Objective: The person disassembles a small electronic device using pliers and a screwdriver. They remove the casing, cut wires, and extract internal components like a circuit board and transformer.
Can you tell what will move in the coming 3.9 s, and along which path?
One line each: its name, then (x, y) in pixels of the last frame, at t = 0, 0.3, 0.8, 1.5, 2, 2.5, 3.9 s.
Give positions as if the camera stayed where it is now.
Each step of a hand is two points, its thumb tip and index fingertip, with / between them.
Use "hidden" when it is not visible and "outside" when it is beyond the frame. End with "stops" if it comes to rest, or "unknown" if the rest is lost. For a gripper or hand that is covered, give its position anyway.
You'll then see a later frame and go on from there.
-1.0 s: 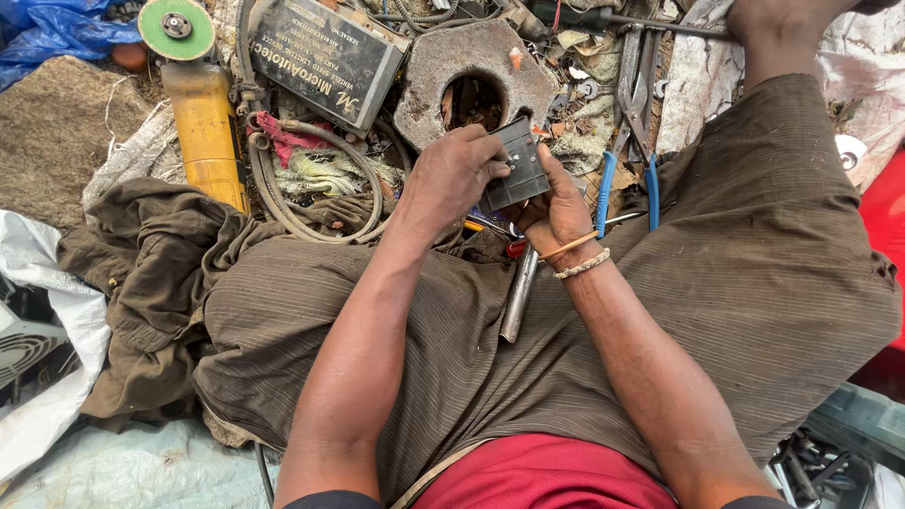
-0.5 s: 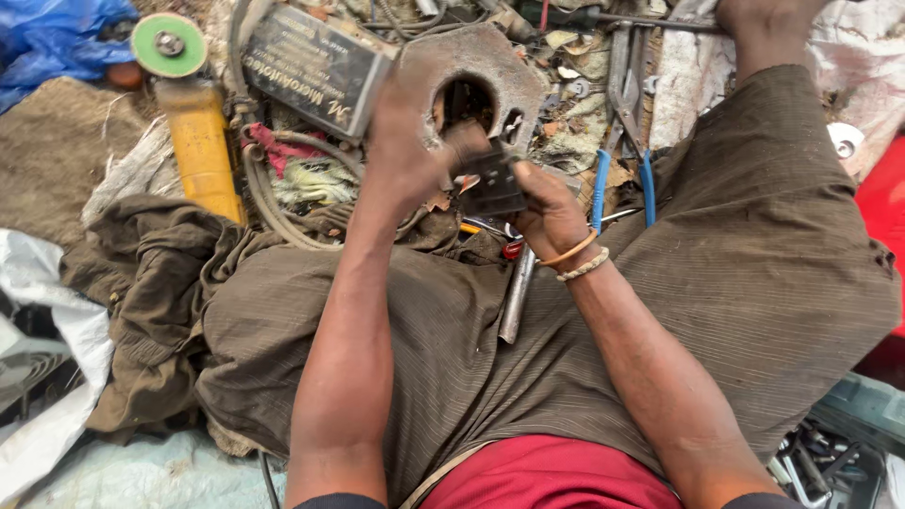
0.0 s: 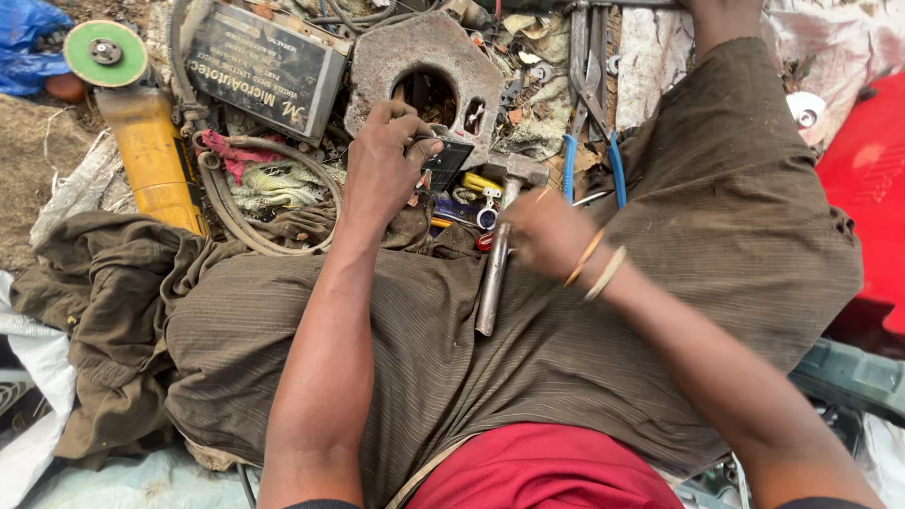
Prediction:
small black electronic device: (443, 158) (435, 162) (441, 152) (431, 95) (430, 113) (431, 93) (438, 83)
long orange-handled screwdriver: (584, 201) (584, 201) (538, 239) (758, 126) (592, 179) (567, 173) (519, 177)
left hand: (440, 143)/(427, 130) (431, 155)/(414, 139) (438, 151)/(425, 119) (414, 121)/(424, 105) (412, 142)/(414, 127) (430, 115)/(413, 112) (458, 104)/(427, 53)
right hand: (504, 234)/(505, 227) (478, 250)/(492, 246) (471, 262)/(465, 253) (792, 228)/(783, 195) (603, 248)/(582, 243) (581, 248)/(567, 239) (559, 256)/(558, 237)

